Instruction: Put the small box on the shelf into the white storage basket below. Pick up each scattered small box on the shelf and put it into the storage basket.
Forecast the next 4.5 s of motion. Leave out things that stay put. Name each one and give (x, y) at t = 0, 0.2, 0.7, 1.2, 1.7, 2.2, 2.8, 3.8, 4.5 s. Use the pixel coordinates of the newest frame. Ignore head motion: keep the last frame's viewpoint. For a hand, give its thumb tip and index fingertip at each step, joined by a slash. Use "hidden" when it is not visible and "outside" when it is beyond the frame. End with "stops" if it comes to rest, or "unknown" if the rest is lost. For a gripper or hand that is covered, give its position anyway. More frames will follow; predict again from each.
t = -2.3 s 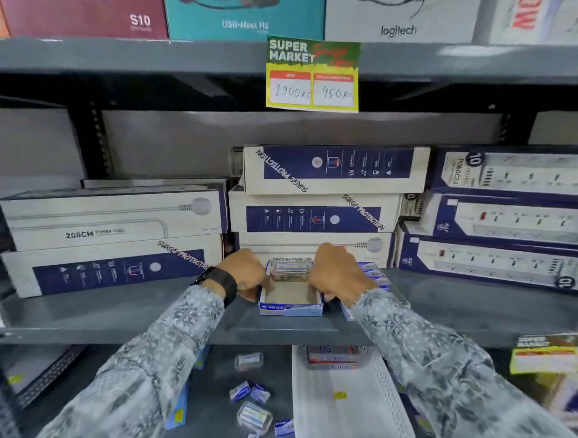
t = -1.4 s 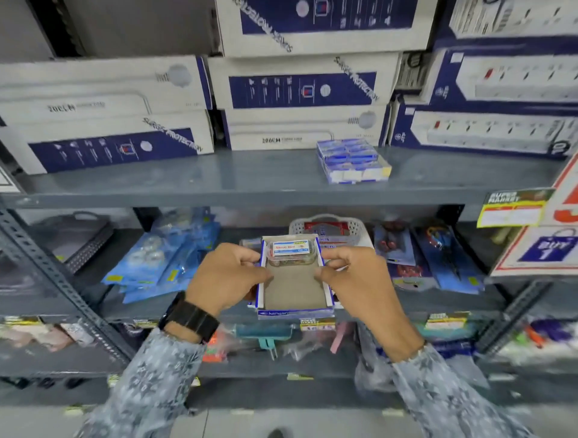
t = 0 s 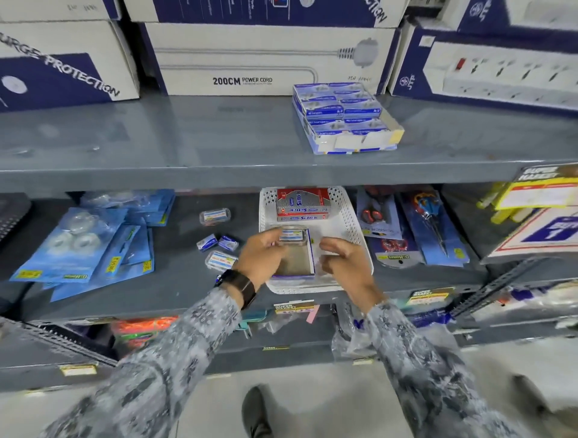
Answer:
shallow open blue-edged cardboard box: (294, 254) (292, 252) (292, 252) (292, 252) (292, 252) (292, 252) (292, 252) (284, 245) (274, 251)
carton filled with blue-and-white small boxes: (345, 117) (345, 117) (345, 117) (343, 118) (360, 158) (345, 279) (332, 245) (324, 248) (324, 248)
left hand: (286, 248)/(284, 231) (288, 248)/(287, 219) (337, 85)/(316, 75) (324, 115)/(309, 118) (350, 175)/(354, 145) (333, 287)/(319, 289) (320, 250)/(318, 250) (193, 260)/(186, 249) (195, 264)/(185, 249)
right hand: (327, 265)/(320, 244) (341, 267)/(338, 241) (389, 93)/(391, 55) (361, 117)/(387, 113) (411, 162)/(412, 166) (369, 277)/(389, 292) (360, 238)/(357, 237) (275, 259)/(263, 242) (226, 272)/(224, 259)

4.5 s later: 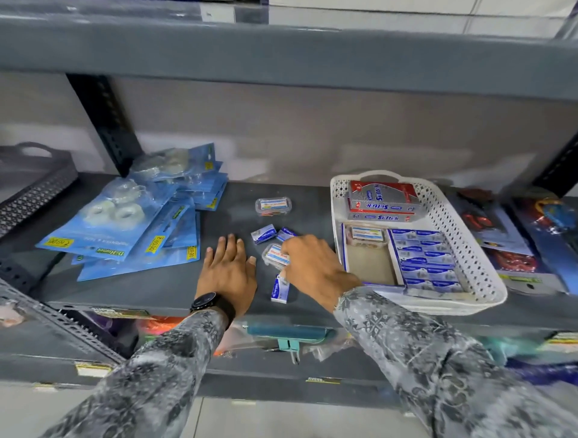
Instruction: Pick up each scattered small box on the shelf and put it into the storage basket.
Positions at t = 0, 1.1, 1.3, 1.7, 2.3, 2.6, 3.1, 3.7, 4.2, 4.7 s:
clear plastic case with striped label: (277, 256) (358, 246) (355, 244) hidden hidden hidden (376, 252) stops
clear plastic case with striped label: (273, 206) (273, 206) (273, 206) (272, 206) (282, 202) (371, 239) (365, 257) stops
small blue-and-white box: (281, 289) (281, 289) (281, 289) (281, 289) (281, 289) (281, 289) (281, 289) (279, 296) (295, 271) (415, 269)
right hand: (289, 271)/(287, 254) (374, 257)/(363, 239) (364, 234)/(352, 224) (293, 207)/(278, 189) (292, 220)/(289, 191) (354, 253)/(382, 227) (355, 267)/(385, 241) (297, 288)/(266, 281) (327, 285)/(296, 257) (430, 272)/(412, 254)

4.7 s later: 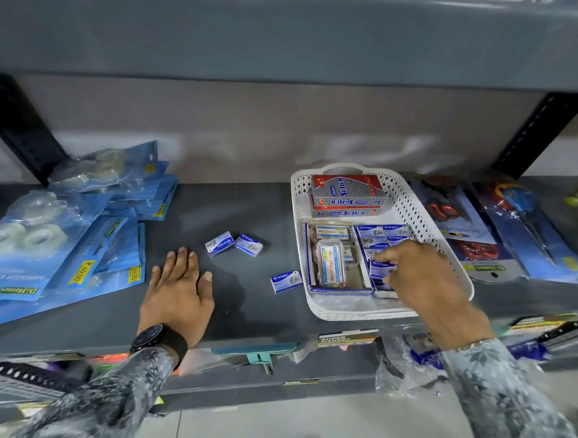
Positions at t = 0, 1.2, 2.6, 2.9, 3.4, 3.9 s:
small blue-and-white box: (219, 243) (219, 243) (420, 258) (416, 264) (386, 245) hidden
left hand: (203, 274)/(190, 253) (203, 272)/(190, 252) (235, 266)/(221, 245) stops
right hand: (397, 272)/(379, 254) (370, 248)/(355, 237) (430, 269)/(414, 255) (438, 263)/(425, 254) (385, 250)/(374, 244) (280, 288)/(276, 289)

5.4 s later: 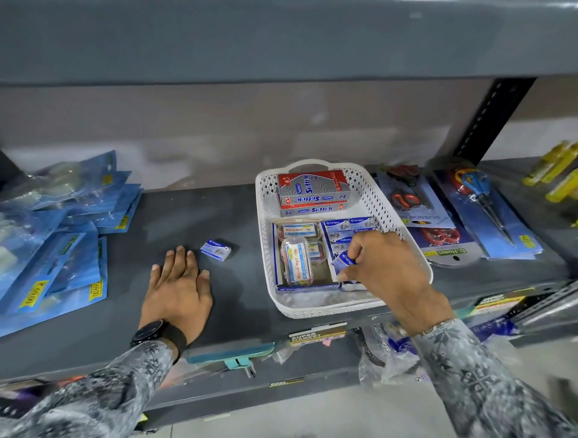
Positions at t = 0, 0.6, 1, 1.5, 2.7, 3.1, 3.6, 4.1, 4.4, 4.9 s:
shallow open blue-edged cardboard box: (301, 255) (301, 255) (301, 255) (301, 255) (301, 255) (300, 252) (298, 243) stops
carton filled with blue-and-white small boxes: (352, 246) (352, 246) (352, 246) (352, 246) (352, 246) (352, 246) (352, 246) (356, 244) (353, 235) (348, 226)
clear plastic case with striped label: (296, 262) (296, 262) (296, 262) (296, 262) (296, 262) (296, 262) (296, 262) (296, 262) (296, 262) (295, 247)
small blue-and-white box: (215, 250) (209, 252) (205, 254) (326, 243) (345, 261) (345, 259) (345, 257) (345, 254) (345, 254) hidden
right hand: (340, 275)/(351, 260) (208, 252)/(206, 244) (208, 253)/(207, 243) (348, 259)/(324, 233) (361, 276)/(336, 271) (321, 285)/(316, 298) (340, 286)/(333, 295) (383, 282)/(372, 290) (378, 276)/(358, 274) (331, 249)/(294, 229)

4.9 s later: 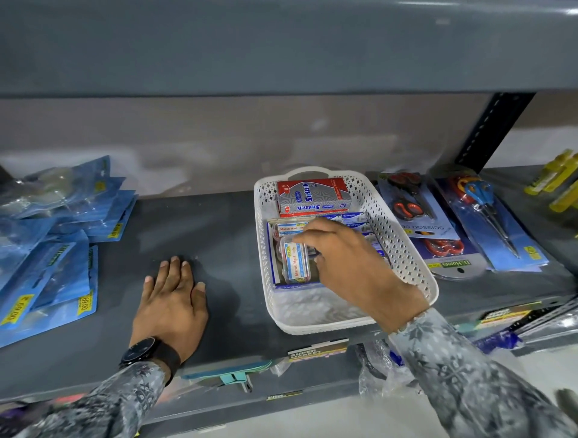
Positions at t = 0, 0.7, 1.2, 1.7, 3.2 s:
clear plastic case with striped label: (295, 259) (298, 264) (298, 272) stops
right hand: (332, 262)/(294, 240) (299, 279)/(304, 248) (297, 286)/(310, 275) (357, 265)/(350, 234) (358, 272)/(343, 271)

